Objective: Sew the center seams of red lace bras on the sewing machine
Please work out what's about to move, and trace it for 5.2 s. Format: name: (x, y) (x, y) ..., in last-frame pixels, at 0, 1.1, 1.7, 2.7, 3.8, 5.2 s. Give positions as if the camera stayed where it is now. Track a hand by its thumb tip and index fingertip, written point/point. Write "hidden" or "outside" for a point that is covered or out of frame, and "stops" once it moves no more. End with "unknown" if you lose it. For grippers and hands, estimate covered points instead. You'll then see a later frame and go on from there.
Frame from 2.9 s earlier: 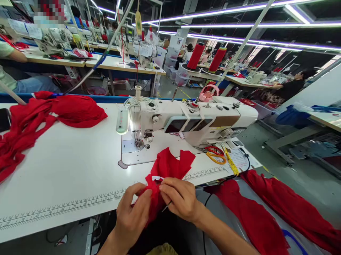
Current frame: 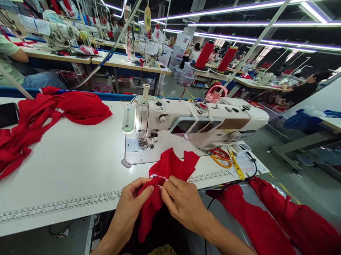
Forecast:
red lace bra: (160, 180) (162, 178) (159, 186) (151, 190) (154, 184) (158, 182)
left hand: (156, 185)/(157, 181) (160, 188)/(159, 190) (160, 188)/(159, 187) (141, 181)/(143, 180) (149, 187)/(145, 172) (152, 188)/(140, 168)
right hand: (163, 187)/(166, 196) (166, 179)/(170, 195) (158, 178)/(162, 183) (158, 182)/(151, 183) (158, 188)/(153, 189) (171, 172)/(169, 175)

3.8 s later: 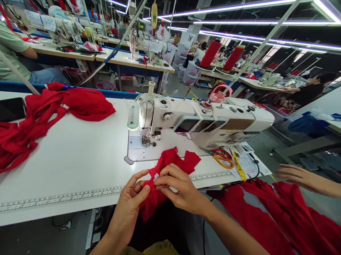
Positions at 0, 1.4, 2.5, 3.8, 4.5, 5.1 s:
red lace bra: (156, 181) (160, 179) (135, 166) (137, 168) (133, 169) (128, 162)
awl with maroon handle: hidden hidden (150, 172) (152, 167) (155, 166) (151, 186)
left hand: (152, 183)/(148, 169) (154, 184)/(142, 165) (132, 155)/(139, 153) (124, 160)/(136, 163) (123, 157)/(131, 158) (135, 169)/(133, 174)
right hand: (160, 184)/(155, 186) (173, 170)/(172, 172) (145, 160)/(142, 160) (145, 155)/(142, 163) (143, 165)/(140, 163) (139, 173)/(131, 172)

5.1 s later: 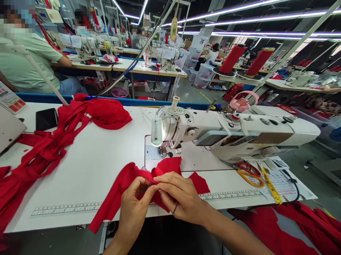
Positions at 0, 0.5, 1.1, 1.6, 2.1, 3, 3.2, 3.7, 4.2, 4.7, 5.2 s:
red lace bra: (149, 177) (146, 178) (153, 183) (159, 189) (159, 190) (162, 189) (163, 189) (164, 180) (164, 184) stops
awl with maroon handle: (176, 208) (174, 188) (172, 171) (183, 177) (180, 191) (184, 184) (183, 184) (186, 205) (188, 225) (183, 218) (183, 203)
left hand: (156, 185)/(154, 189) (153, 183)/(152, 193) (153, 185)/(152, 191) (152, 176)/(160, 171) (153, 175)/(155, 179) (160, 179)/(160, 182) (158, 181)/(159, 185) (160, 189)/(160, 194) (156, 197)/(160, 204) (159, 195)/(160, 202) (159, 186)/(159, 190)
right hand: (162, 190)/(154, 190) (156, 182)/(152, 178) (158, 163)/(158, 171) (168, 172)/(164, 169) (167, 197)/(164, 187) (169, 181)/(168, 186) (169, 182)/(168, 185) (171, 190)/(167, 193) (172, 200)/(166, 202) (170, 198)/(167, 198) (170, 188)/(168, 190)

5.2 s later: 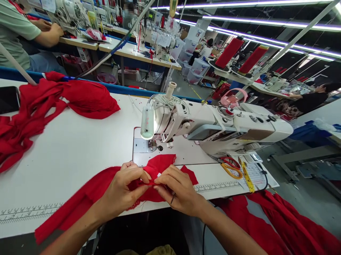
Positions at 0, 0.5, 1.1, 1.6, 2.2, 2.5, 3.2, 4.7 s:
red lace bra: (151, 180) (151, 180) (152, 175) (152, 175) (148, 183) (144, 180) (145, 179) (149, 181)
awl with maroon handle: (173, 199) (173, 207) (174, 219) (176, 213) (165, 197) (161, 203) (164, 204) (190, 152)
left hand: (148, 181)/(147, 187) (149, 183)/(145, 190) (144, 186)/(148, 195) (146, 188)/(147, 195) (144, 177)/(144, 178) (141, 172)/(142, 170) (144, 174)/(146, 169) (143, 171)/(143, 168)
right hand: (159, 184)/(157, 186) (157, 183)/(156, 189) (160, 189)/(156, 191) (159, 188)/(156, 190) (157, 174)/(150, 177) (153, 177)/(150, 178) (154, 179)/(151, 179) (189, 150)/(188, 147)

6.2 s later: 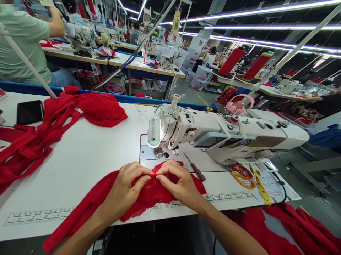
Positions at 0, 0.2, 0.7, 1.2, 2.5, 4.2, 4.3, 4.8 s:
red lace bra: (152, 190) (151, 192) (136, 197) (74, 144) (123, 155) (123, 141) (123, 141) (121, 144)
left hand: (148, 174)/(153, 178) (149, 180)/(153, 178) (124, 178)/(126, 183) (118, 132)/(115, 138) (147, 166)/(162, 158) (146, 161)/(144, 158) (147, 163)/(147, 161) unknown
right hand: (158, 174)/(158, 178) (156, 173)/(156, 178) (135, 178)/(135, 182) (109, 143)/(112, 147) (163, 167)/(157, 160) (160, 166)/(157, 155) (160, 166)/(157, 155) (159, 167)/(155, 160)

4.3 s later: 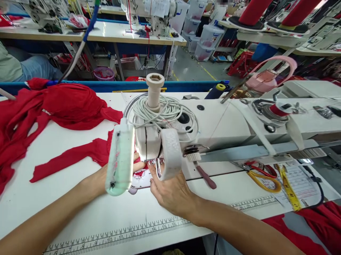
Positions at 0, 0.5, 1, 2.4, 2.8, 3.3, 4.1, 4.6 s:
red lace bra: (100, 152) (95, 159) (96, 161) (95, 162) (92, 165) (87, 166) (97, 168) (95, 164)
right hand: (154, 179)/(149, 163) (152, 181)/(147, 170) (163, 169)/(161, 175) (160, 174)/(153, 174) (160, 176)/(155, 177) (161, 175)/(156, 176) (160, 171)/(153, 172) (161, 170)/(151, 170)

